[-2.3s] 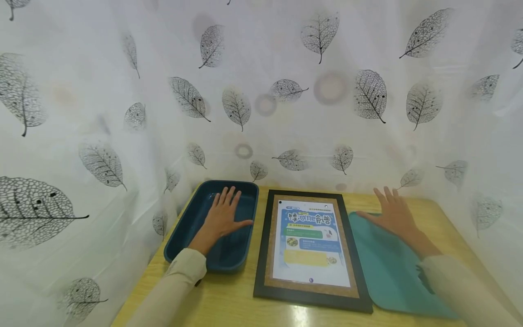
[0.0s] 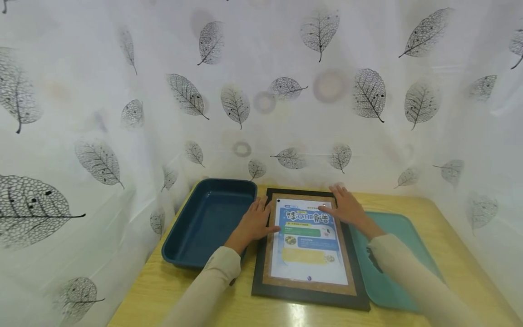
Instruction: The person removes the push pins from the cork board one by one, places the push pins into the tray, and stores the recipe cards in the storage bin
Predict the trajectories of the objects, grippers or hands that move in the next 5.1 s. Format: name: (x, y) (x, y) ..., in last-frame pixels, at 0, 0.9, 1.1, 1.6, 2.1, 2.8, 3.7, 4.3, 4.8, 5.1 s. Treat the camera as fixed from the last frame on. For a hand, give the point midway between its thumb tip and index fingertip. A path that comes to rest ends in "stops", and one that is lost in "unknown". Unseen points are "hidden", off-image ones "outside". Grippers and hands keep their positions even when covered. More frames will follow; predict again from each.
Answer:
left hand: (276, 215) (284, 221) (284, 222) (283, 225) stops
right hand: (326, 198) (314, 199) (313, 200) (308, 202) (302, 204) (295, 204) (287, 202) (280, 201) stops

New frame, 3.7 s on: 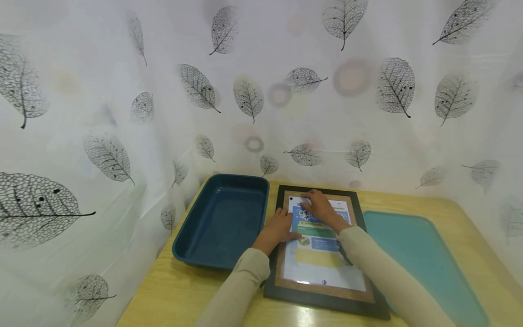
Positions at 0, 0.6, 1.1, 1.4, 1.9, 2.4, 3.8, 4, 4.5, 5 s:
dark push pin: (292, 198) (292, 198) (292, 198) (292, 198) (291, 199) (291, 199) (297, 199) (299, 198) (311, 199) (321, 199)
right hand: (300, 200) (293, 200) (292, 198) (292, 198) (292, 200) (293, 201) (297, 200) (299, 199) (310, 199) (321, 200)

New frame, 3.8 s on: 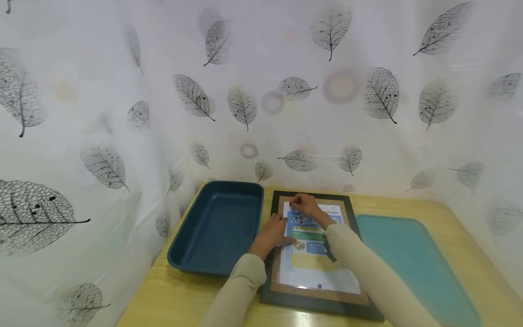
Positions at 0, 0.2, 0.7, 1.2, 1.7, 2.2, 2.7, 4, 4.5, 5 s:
dark push pin: (291, 203) (293, 202) (304, 203) (315, 203) (325, 203) (335, 204) (343, 207) (359, 215) stops
right hand: (291, 204) (293, 204) (304, 203) (314, 204) (325, 205) (335, 206) (344, 208) (361, 216) stops

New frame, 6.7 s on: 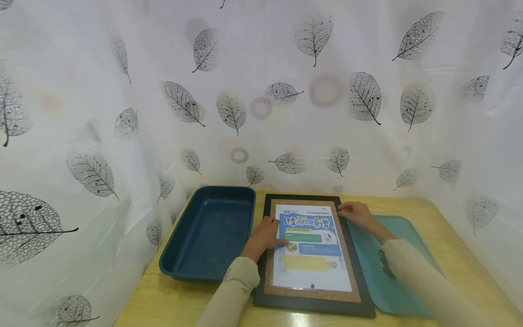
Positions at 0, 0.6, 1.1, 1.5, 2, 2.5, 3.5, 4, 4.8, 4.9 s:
right hand: (339, 211) (329, 212) stops

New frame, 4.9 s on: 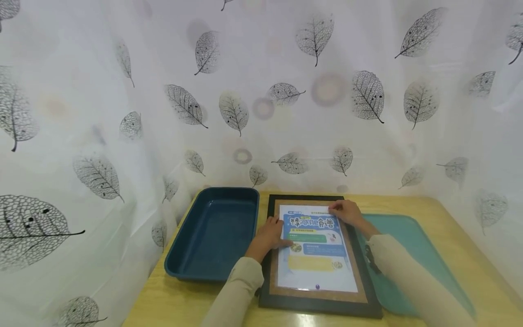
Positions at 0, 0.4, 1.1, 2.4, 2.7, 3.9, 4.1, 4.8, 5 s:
white push pin: (329, 209) (332, 208) (337, 209) (347, 216) (351, 217) (357, 223) (357, 223) (359, 224) hidden
right hand: (330, 210) (332, 210) (337, 211) (348, 218) (351, 219) (358, 226) stops

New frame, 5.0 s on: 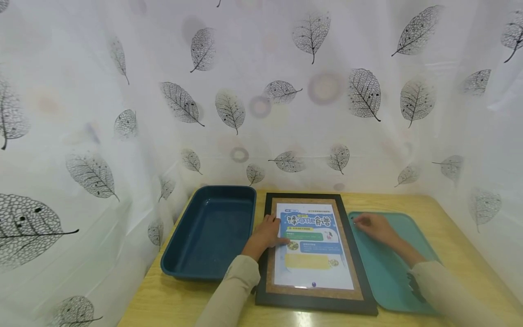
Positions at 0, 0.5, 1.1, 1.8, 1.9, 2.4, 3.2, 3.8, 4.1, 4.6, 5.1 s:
right hand: (355, 225) (348, 228) (338, 234) (329, 242) (328, 243) (325, 250) (318, 261) (313, 270) (311, 275) (309, 281) (312, 287)

